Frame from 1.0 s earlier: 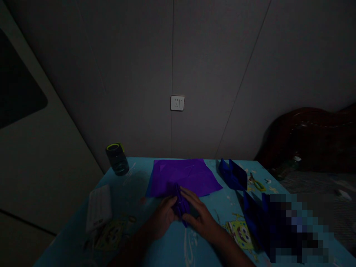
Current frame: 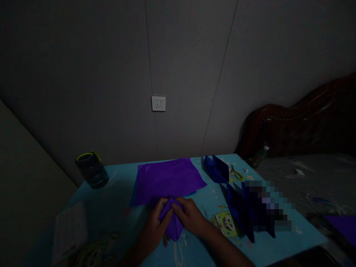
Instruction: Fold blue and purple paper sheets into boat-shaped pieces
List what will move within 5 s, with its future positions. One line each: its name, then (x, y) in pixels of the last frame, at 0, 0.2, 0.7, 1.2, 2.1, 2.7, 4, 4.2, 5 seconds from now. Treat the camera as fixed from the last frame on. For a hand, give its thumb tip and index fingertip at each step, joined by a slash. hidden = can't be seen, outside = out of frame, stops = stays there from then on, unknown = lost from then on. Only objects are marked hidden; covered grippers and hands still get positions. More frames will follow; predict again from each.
purple paper boat: (172, 219) (175, 218) (175, 216) (179, 198) (181, 205) (176, 204) (177, 196) (173, 195) (168, 197)
left hand: (174, 209)/(174, 207) (173, 207)/(172, 203) (169, 206)/(168, 199) (164, 203)/(164, 205) (178, 215)/(178, 205) (174, 206)/(168, 195) (177, 207)/(177, 210) (175, 205)/(177, 212) (170, 203)/(167, 196)
right hand: (172, 205)/(171, 213) (173, 202)/(174, 213) (177, 198)/(178, 206) (201, 179)/(196, 185) (192, 192)/(189, 191) (178, 196)/(180, 191) (183, 190)/(185, 202) (177, 196)/(179, 208) (174, 202)/(176, 188)

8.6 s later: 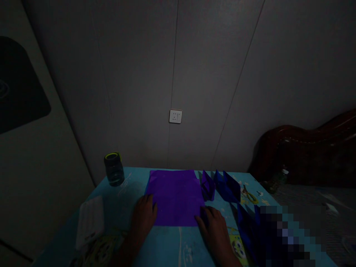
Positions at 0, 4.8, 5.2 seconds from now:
purple origami paper: (175, 198) (194, 245) (189, 204)
right hand: (199, 217)/(201, 209) (211, 265)/(208, 252) (210, 198)/(214, 195)

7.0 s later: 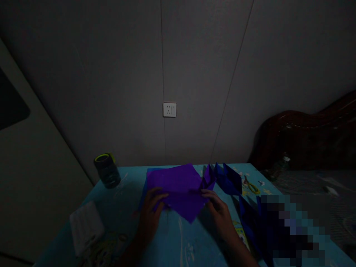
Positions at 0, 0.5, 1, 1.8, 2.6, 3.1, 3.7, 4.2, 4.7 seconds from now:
purple origami paper: (185, 203) (187, 202) (186, 201) (186, 212) (183, 192) (184, 189) (183, 192) (181, 197) (181, 203)
left hand: (163, 200)/(167, 196) (168, 198)/(169, 190) (167, 197)/(159, 184) (166, 199)/(162, 188) (166, 196)/(165, 199) (166, 199)/(168, 189) (174, 211)/(177, 195) (184, 223)/(190, 203) (171, 202)/(171, 193)
right hand: (206, 199)/(201, 197) (207, 198)/(203, 195) (207, 197)/(204, 186) (208, 200)/(204, 200) (206, 197)/(201, 192) (205, 198)/(203, 191) (194, 208)/(192, 210) (192, 210)/(189, 210) (189, 215)/(193, 194)

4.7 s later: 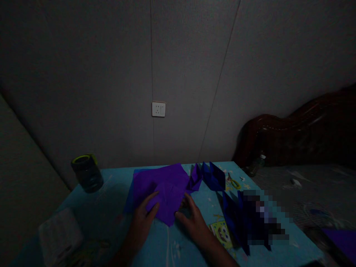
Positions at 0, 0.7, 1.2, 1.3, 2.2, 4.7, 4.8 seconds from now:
purple origami paper: (169, 202) (176, 214) (173, 210) (168, 207) (169, 207) (176, 230) (175, 220)
left hand: (159, 201)/(159, 192) (163, 212)/(163, 205) (166, 214)/(167, 199) (162, 208)/(161, 194) (167, 210)/(166, 204) unknown
right hand: (176, 213)/(180, 192) (186, 204)/(184, 202) (183, 205)/(185, 190) (180, 211)/(181, 193) (178, 209)/(179, 200) (182, 207)/(185, 220) (189, 199)/(189, 210)

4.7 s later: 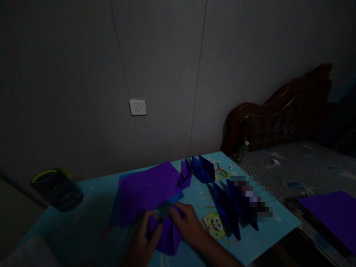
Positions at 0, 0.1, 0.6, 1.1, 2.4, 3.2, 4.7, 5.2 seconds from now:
purple origami paper: (166, 234) (165, 223) (176, 217) (163, 224) (167, 229) (158, 223) (203, 208) (211, 207)
right hand: (171, 208)/(176, 220) (178, 199)/(179, 209) (192, 192)/(187, 199) (167, 211)/(168, 211) (172, 203)/(167, 212) (168, 212)/(166, 200) (218, 246)/(203, 230) (226, 240)/(210, 223)

